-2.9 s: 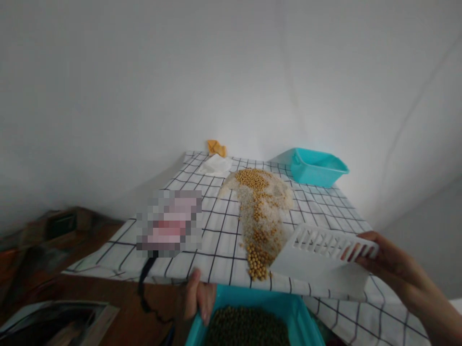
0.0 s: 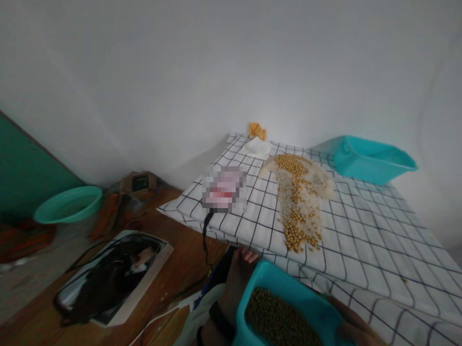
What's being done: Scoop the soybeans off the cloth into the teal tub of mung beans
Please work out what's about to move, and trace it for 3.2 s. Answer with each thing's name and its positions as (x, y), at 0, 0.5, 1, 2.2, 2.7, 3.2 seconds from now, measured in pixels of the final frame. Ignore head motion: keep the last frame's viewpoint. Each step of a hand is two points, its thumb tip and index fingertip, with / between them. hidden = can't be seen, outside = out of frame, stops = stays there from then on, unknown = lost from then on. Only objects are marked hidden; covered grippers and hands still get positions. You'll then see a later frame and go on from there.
teal tub of mung beans: hidden hidden (289, 314) (293, 309) (290, 302) (286, 300)

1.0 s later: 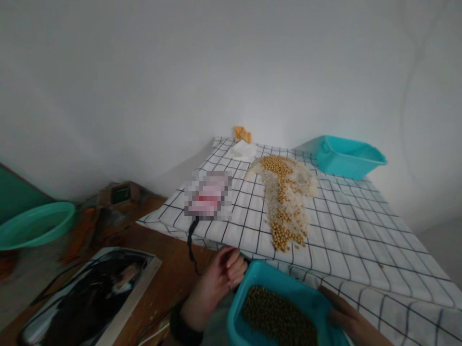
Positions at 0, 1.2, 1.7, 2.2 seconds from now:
teal tub of mung beans: (283, 315) (283, 311) (279, 303) (277, 302)
left hand: (242, 245)/(240, 273) (244, 264)/(242, 259) (243, 263)/(244, 258) (234, 290)/(237, 270)
right hand: (327, 314)/(315, 293) (334, 288)/(322, 282) unknown

